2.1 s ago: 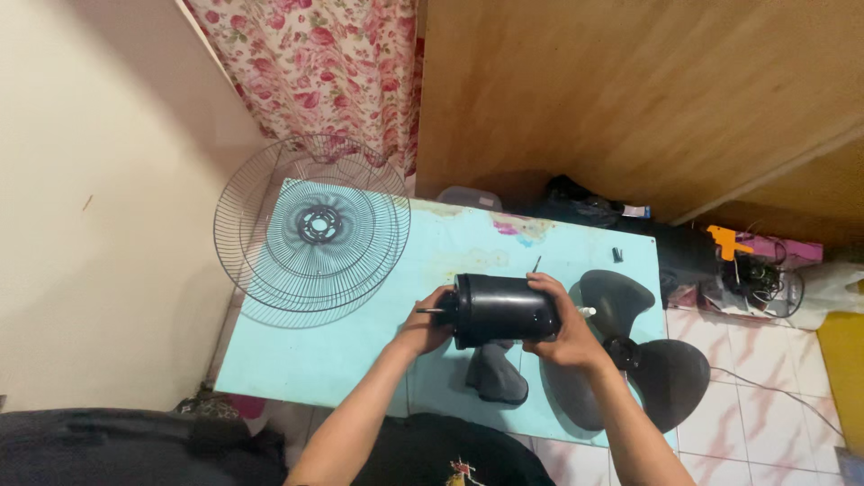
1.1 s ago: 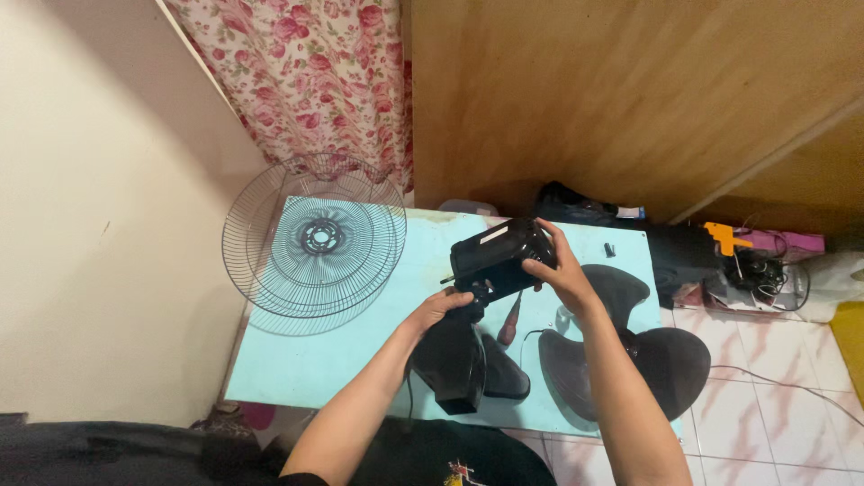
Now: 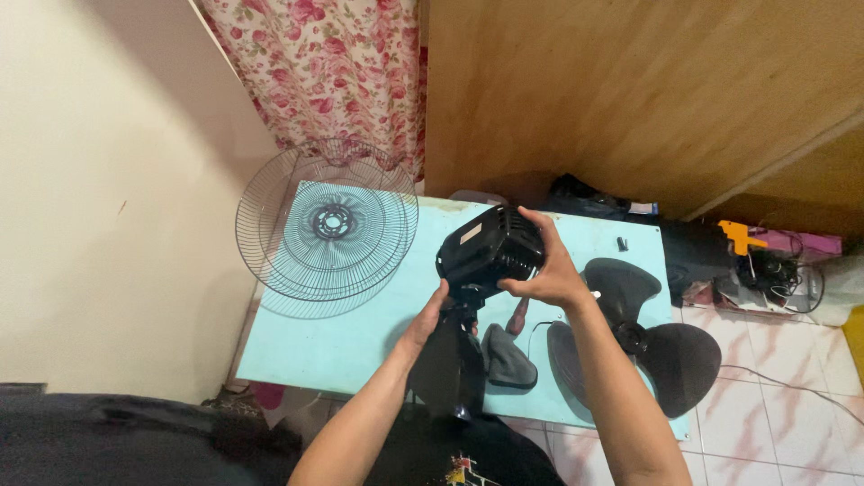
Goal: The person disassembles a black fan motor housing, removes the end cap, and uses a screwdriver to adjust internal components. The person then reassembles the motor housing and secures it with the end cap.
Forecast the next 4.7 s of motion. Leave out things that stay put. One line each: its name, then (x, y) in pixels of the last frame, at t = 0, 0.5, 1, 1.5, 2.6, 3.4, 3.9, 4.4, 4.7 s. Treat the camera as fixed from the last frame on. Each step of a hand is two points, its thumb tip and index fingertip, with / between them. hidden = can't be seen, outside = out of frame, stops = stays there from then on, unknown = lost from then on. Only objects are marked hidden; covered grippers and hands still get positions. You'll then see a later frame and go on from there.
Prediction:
black fan motor housing with stand: (483, 259) (490, 264) (520, 275) (515, 289) (477, 301) (467, 307) (482, 309) (517, 320) (517, 315)
left hand: (441, 280)/(475, 302) (452, 290)/(470, 298) (476, 300)/(478, 293) (473, 299)/(482, 291) (444, 264)/(453, 274) (459, 268)/(447, 268) (462, 280)/(447, 277) (461, 341)/(466, 267) (462, 342)/(481, 271)
right hand: (505, 285)/(521, 210) (516, 297)/(532, 219) (599, 293)/(533, 264) (569, 330)/(543, 255) (495, 329)/(502, 269) (479, 347)/(490, 270) (490, 349)/(509, 287) (557, 356)/(531, 288) (558, 350)/(529, 282)

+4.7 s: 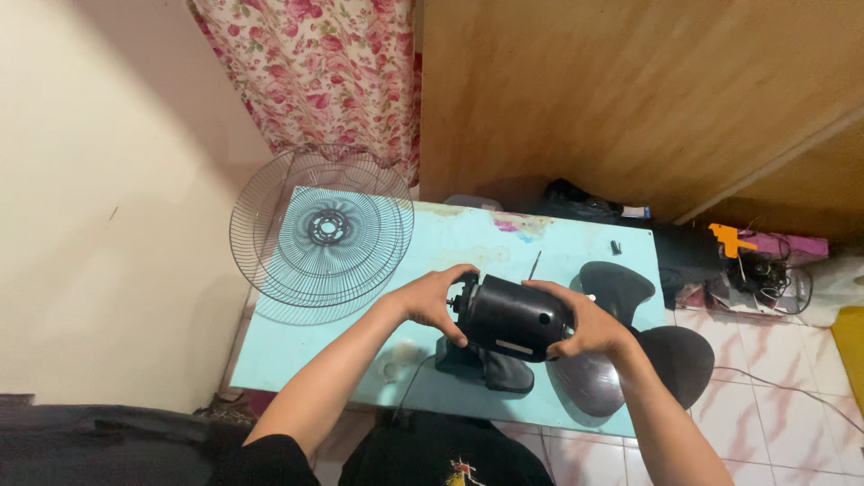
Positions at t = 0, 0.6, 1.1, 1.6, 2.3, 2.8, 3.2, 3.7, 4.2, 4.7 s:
black fan motor housing with stand: (514, 319) (504, 302) (493, 295) (482, 296) (484, 298) (479, 292) (481, 282) (474, 275) (471, 266) (458, 262)
left hand: (459, 345)/(478, 275) (457, 335)/(469, 260) (459, 331)/(469, 257) (447, 333)/(462, 259) (445, 312)/(461, 265) (443, 304)/(460, 257) (446, 283)/(457, 251) (454, 307)/(450, 252) (438, 301)/(442, 249) (442, 295)/(442, 245)
right hand: (556, 354)/(526, 285) (550, 342)/(510, 269) (510, 335)/(501, 257) (505, 331)/(492, 260) (508, 330)/(489, 261) (502, 326)/(484, 253) (498, 317)/(495, 250) (490, 309)/(498, 246) (488, 301)/(492, 235) (458, 297)/(457, 216)

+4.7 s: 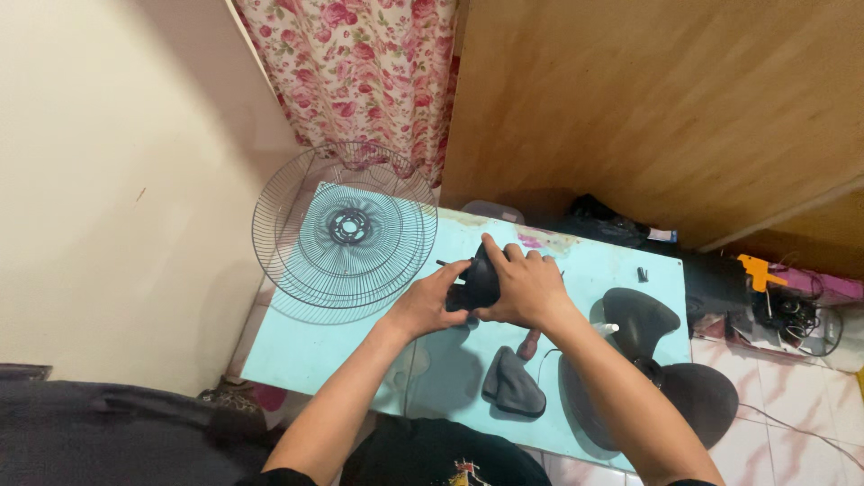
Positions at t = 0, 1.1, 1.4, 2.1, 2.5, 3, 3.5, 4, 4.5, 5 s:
black fan motor housing with stand: (485, 282) (486, 280) (496, 280) (515, 285) (515, 283) (516, 303) (534, 292) (535, 290) (538, 292) (543, 294)
left hand: (465, 314)/(469, 263) (469, 316)/(467, 256) (474, 310)/(463, 271) (486, 307)/(485, 284) (486, 312)/(477, 294) (503, 344)/(502, 303) (515, 336)/(506, 296) (507, 324)/(516, 312) (501, 316)/(509, 315) (492, 295)/(516, 307)
right hand: (482, 319)/(488, 235) (478, 305)/(483, 231) (484, 295)/(498, 229) (505, 297)/(526, 233) (517, 307)/(516, 233) (535, 353)/(507, 258) (547, 313)/(586, 257) (515, 327)/(522, 304) (519, 322)/(536, 296) (515, 324)/(538, 303)

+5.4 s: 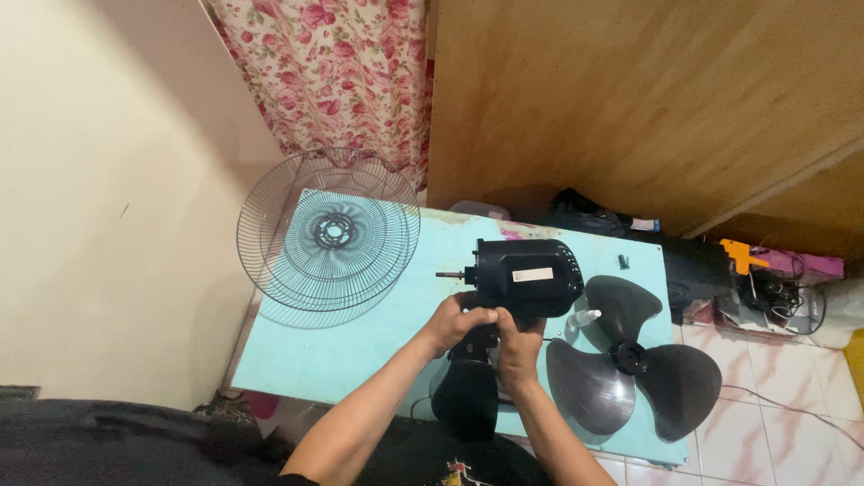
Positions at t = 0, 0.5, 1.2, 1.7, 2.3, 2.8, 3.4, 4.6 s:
left hand: (490, 316)/(495, 308) (486, 315)/(491, 316) (486, 316)/(492, 316) (486, 319)/(491, 309) (475, 308)/(497, 305) (483, 311)/(490, 309) (463, 295)/(486, 301) (481, 296)/(508, 308)
right hand: (499, 311)/(520, 292) (498, 319)/(506, 299) (497, 321)/(530, 303) (496, 325)/(513, 303) (498, 325)/(516, 304) (558, 308)/(591, 270) (545, 301)/(565, 254) (540, 308)/(565, 267)

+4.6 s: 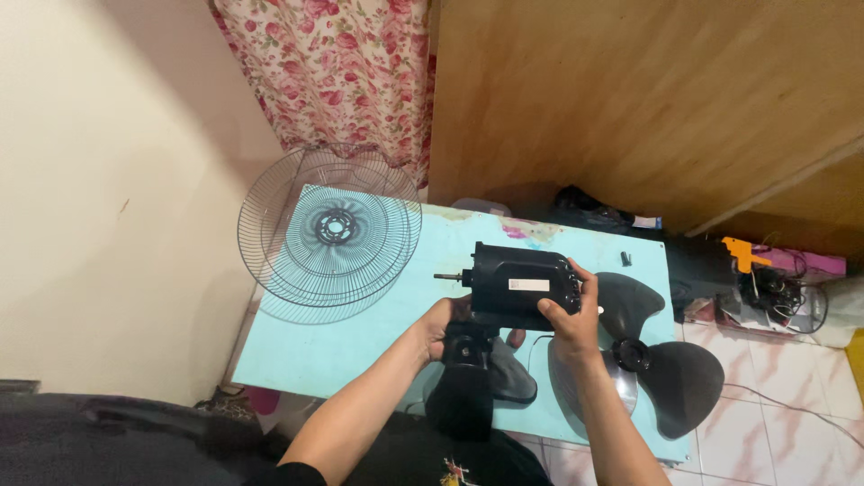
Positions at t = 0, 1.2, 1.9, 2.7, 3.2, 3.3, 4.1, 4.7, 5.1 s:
black fan motor housing with stand: (520, 290) (528, 289) (494, 283) (474, 301) stops
left hand: (483, 290)/(510, 302) (476, 307)/(485, 318) (462, 304)/(459, 291) (455, 322)/(445, 306) (452, 318)/(443, 306) (452, 319)/(443, 305) (455, 297)/(450, 297) (449, 322)/(449, 272) (450, 320)/(445, 290)
right hand: (542, 303)/(568, 262) (558, 299)/(577, 272) (543, 282)/(516, 265) (486, 308)/(470, 305) (503, 299)/(480, 299) (501, 296)/(492, 293) (492, 296)/(499, 288) (490, 291)/(497, 274) (493, 291)/(498, 276)

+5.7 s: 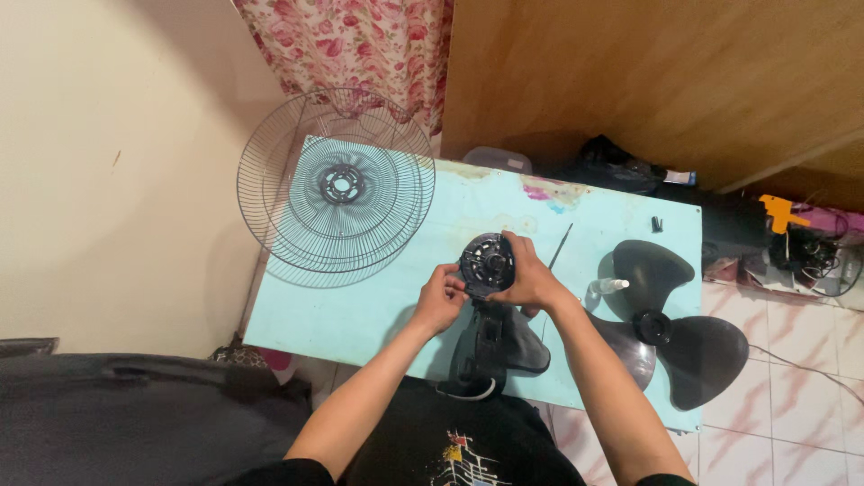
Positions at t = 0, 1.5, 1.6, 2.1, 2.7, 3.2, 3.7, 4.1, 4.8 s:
left hand: (462, 294)/(456, 268) (467, 298)/(471, 255) (472, 266)/(466, 257) (478, 270)/(462, 246) (486, 270)/(469, 243) (466, 231)/(489, 242) (483, 239)/(499, 237) (462, 232)/(472, 226) (467, 297)/(476, 242)
right hand: (492, 300)/(505, 230) (492, 307)/(481, 240) (491, 308)/(480, 241) (491, 301)/(480, 236) (489, 311)/(481, 237) (483, 271)/(482, 245) (472, 254)/(484, 243) (486, 248)/(480, 240) (493, 251)/(487, 244)

